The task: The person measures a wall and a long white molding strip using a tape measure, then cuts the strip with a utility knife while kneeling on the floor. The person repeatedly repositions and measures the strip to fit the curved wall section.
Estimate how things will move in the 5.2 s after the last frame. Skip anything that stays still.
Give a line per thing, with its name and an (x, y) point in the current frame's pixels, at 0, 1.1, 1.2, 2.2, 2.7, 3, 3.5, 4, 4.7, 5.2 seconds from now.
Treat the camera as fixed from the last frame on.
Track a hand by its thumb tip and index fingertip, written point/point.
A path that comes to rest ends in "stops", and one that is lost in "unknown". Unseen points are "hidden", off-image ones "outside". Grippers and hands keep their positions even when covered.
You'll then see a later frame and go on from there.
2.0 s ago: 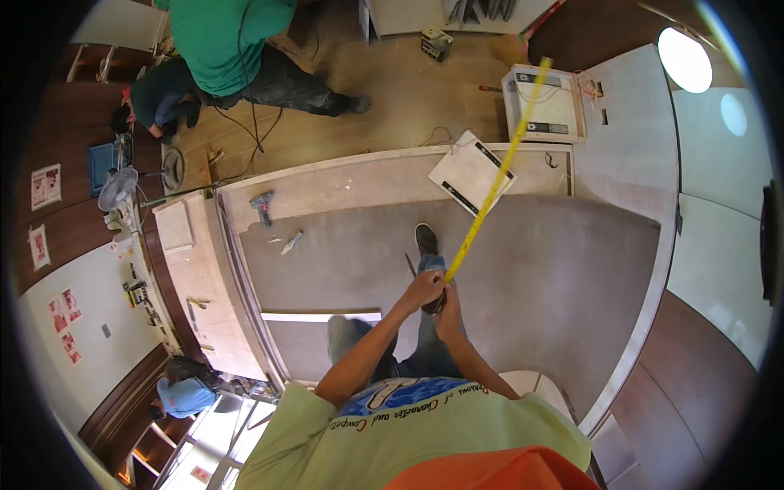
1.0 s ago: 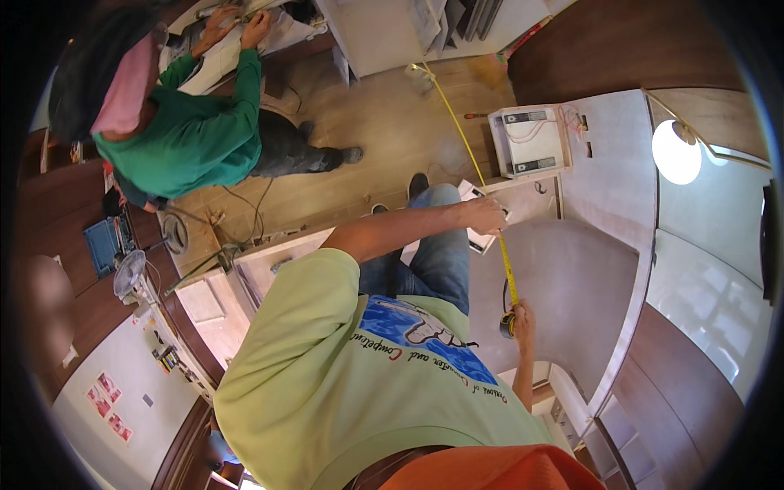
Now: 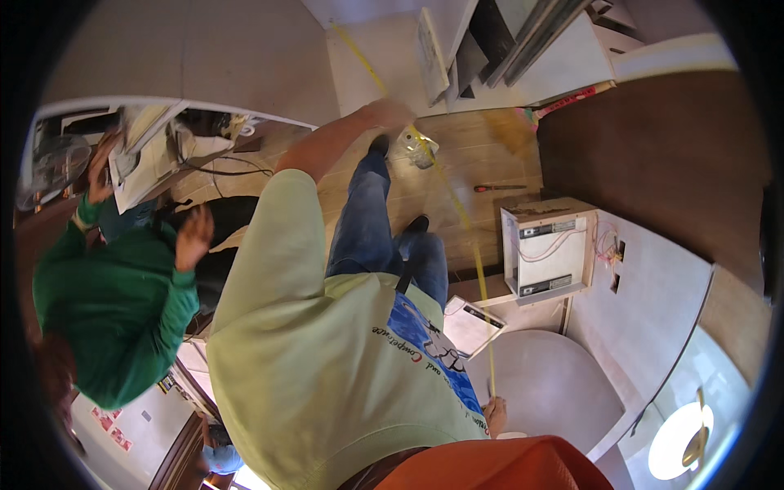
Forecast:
yellow and black tape measure: (488, 413) (413, 98) (415, 94) (403, 40) (433, 83) (435, 94) (453, 91) (429, 67) (427, 38) (430, 32)
left hand: (404, 122)/(409, 120) (389, 20)/(393, 17) (389, 20)/(393, 16) outside (392, 15)/(396, 16) (398, 31)/(406, 29) (391, 25)/(396, 18) (380, 43)/(381, 35) (375, 94)/(379, 95) (370, 96)/(374, 97)
right hand: (490, 401)/(490, 402) (461, 166)/(460, 178) (463, 163)/(462, 175) (473, 165)/(473, 176) (500, 219)/(500, 232) (468, 121)/(467, 136) (455, 65)/(459, 77) (435, 54)/(439, 60) (423, 27)/(430, 34) (425, 21)/(435, 29)

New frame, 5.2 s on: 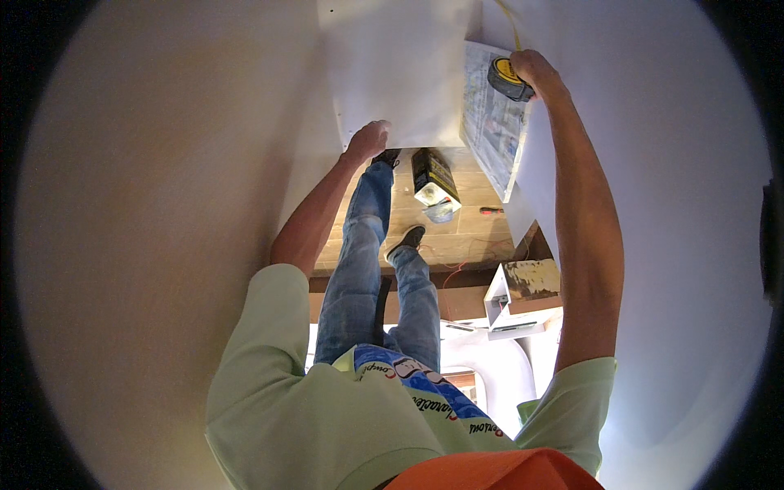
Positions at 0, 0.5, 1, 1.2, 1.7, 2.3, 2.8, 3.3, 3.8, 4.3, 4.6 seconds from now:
yellow and black tape measure: (508, 77) (506, 80) (509, 78) (507, 79) (463, 166) (428, 379) (390, 383) (389, 383) (393, 384) (358, 407) (342, 416)
left hand: (385, 133)/(388, 127) (381, 146)/(386, 140) (384, 143)/(388, 136) (384, 147)/(389, 140) (385, 152)/(388, 147) (347, 187)/(347, 184) (385, 210)/(382, 207) (428, 326)/(427, 314) (401, 367)/(392, 359) (363, 397)/(362, 387) (348, 407)/(347, 398)
right hand: (510, 56)/(516, 69) (507, 63)/(509, 72) (509, 55)/(515, 68) (506, 57)/(512, 69) (465, 155)/(468, 155) (423, 360)/(425, 352) (394, 364)/(402, 351) (397, 368)/(402, 358) (393, 373)/(394, 367) (364, 396)/(361, 389) (347, 407)/(344, 399)

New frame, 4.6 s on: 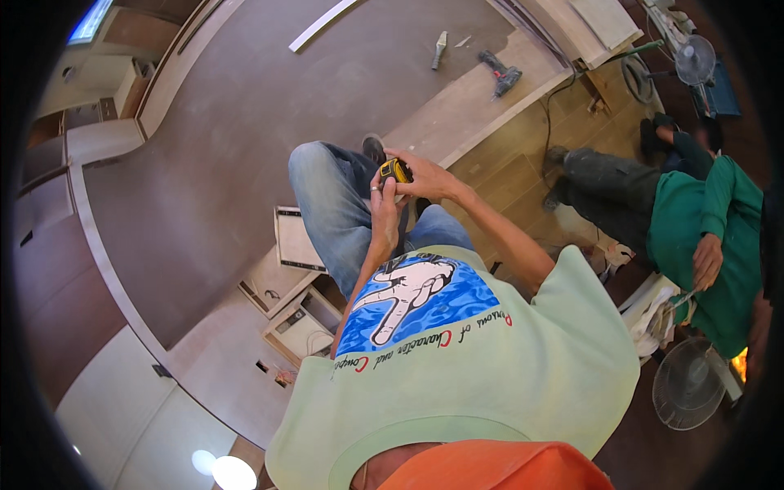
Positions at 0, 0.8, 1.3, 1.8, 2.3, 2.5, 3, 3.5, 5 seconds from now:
yellow and black tape measure: (394, 173) (420, 41) (478, 62) (469, 78) (483, 96) (483, 95) stops
long white strip: (325, 22) (325, 22) (325, 22) (325, 22) (325, 22) outside outside outside (386, 2)
gray-handled knife: (439, 50) (439, 50) (439, 50) (439, 50) (439, 50) (439, 50) (449, 54) (446, 19) (433, 6)
left hand: (387, 179)/(387, 167) (374, 88)/(373, 89) (369, 52)/(363, 62) (377, 34)/(374, 39) outside outside outside outside (364, 3)/outside
right hand: (393, 189)/(389, 151) (409, 52)/(431, 48) (466, 60)/(483, 73) (461, 88)/(475, 82) (485, 109)/(487, 93) (478, 98)/(480, 83) (445, 68)/(459, 67) (433, 23)/(448, 33) (421, 16)/(433, 21)

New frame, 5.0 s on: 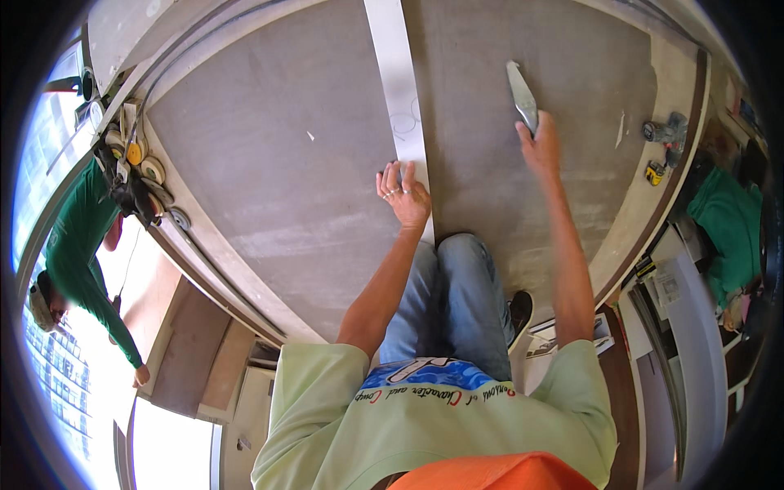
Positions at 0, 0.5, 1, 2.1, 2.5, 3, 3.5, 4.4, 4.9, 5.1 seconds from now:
long white strip: (405, 122) (402, 93) (406, 135) (407, 146) (406, 149) (408, 145) (402, 144) (400, 139) (405, 142) (405, 149)
gray-handled knife: (524, 102) (302, 61) (295, 68) (299, 73) (301, 82) (562, 99) (560, 123) (558, 120) (558, 115) (551, 118)
right hand: (515, 124)/(534, 112) (318, 59)/(308, 51) (317, 66)/(307, 58) (331, 71)/(324, 62) (337, 77)/(326, 66) (553, 103)/(566, 95) (552, 132)/(572, 123) (552, 126)/(567, 117) (552, 126)/(566, 117) (533, 151)/(552, 141)

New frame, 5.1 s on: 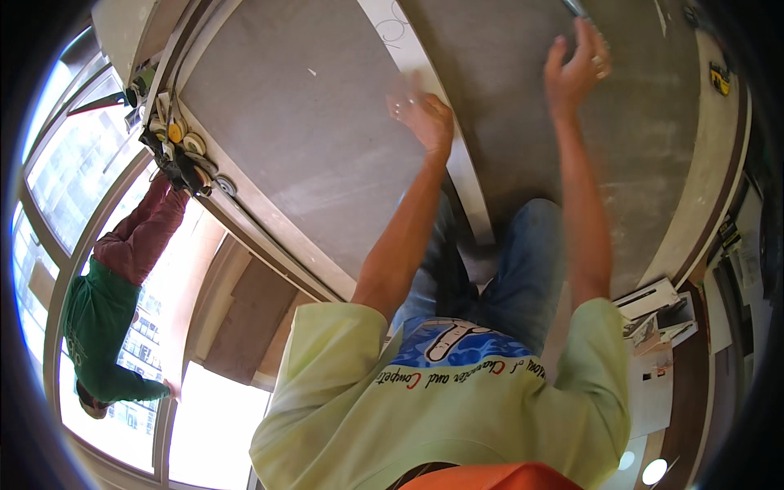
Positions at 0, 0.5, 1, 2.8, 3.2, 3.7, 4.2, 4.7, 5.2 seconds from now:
long white strip: (410, 61) (414, 63) (409, 58) (417, 76) (413, 63) (403, 47) (400, 43) stops
gray-handled knife: (573, 6) (573, 6) (573, 6) (573, 6) (573, 6) (573, 6) (573, 6) (573, 6) outside
left hand: (426, 95)/(411, 73) (444, 79)/(385, 57) (441, 77)/(391, 59) (378, 35)/(348, 21) outside outside outside stops
right hand: (560, 36)/(576, 19) (440, 160)/(471, 134) (443, 160)/(467, 136) (491, 128)/(518, 109) (552, 48)/(564, 37) (556, 54)/(566, 43) (557, 52)/(568, 44) (578, 33)/(596, 24) (533, 21)/(554, 20)

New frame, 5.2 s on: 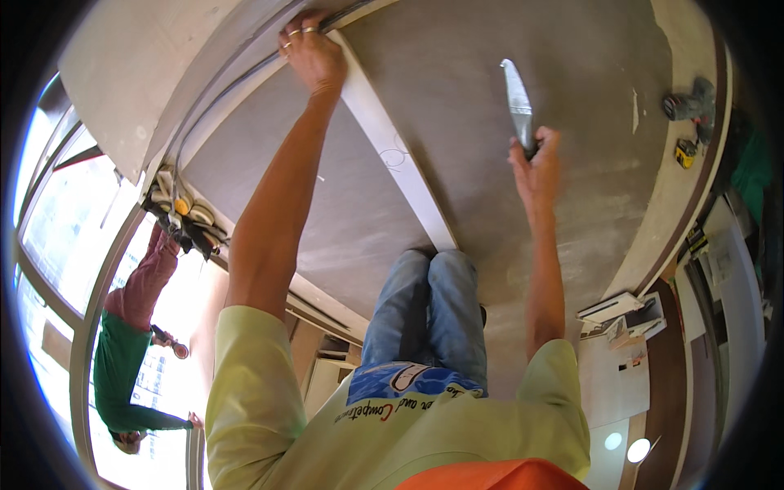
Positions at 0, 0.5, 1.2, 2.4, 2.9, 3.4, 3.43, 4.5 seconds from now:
gray-handled knife: (521, 110) (378, 69) (370, 66) (376, 67) (372, 68) (410, 128) (402, 110) (432, 184)
right hand: (512, 138)/(531, 134) (387, 90)/(397, 81) (374, 88)/(388, 77) (378, 87)/(392, 79) (381, 101)/(393, 89) (416, 156)/(427, 149) (406, 136)/(418, 128) (432, 197)/(443, 178)

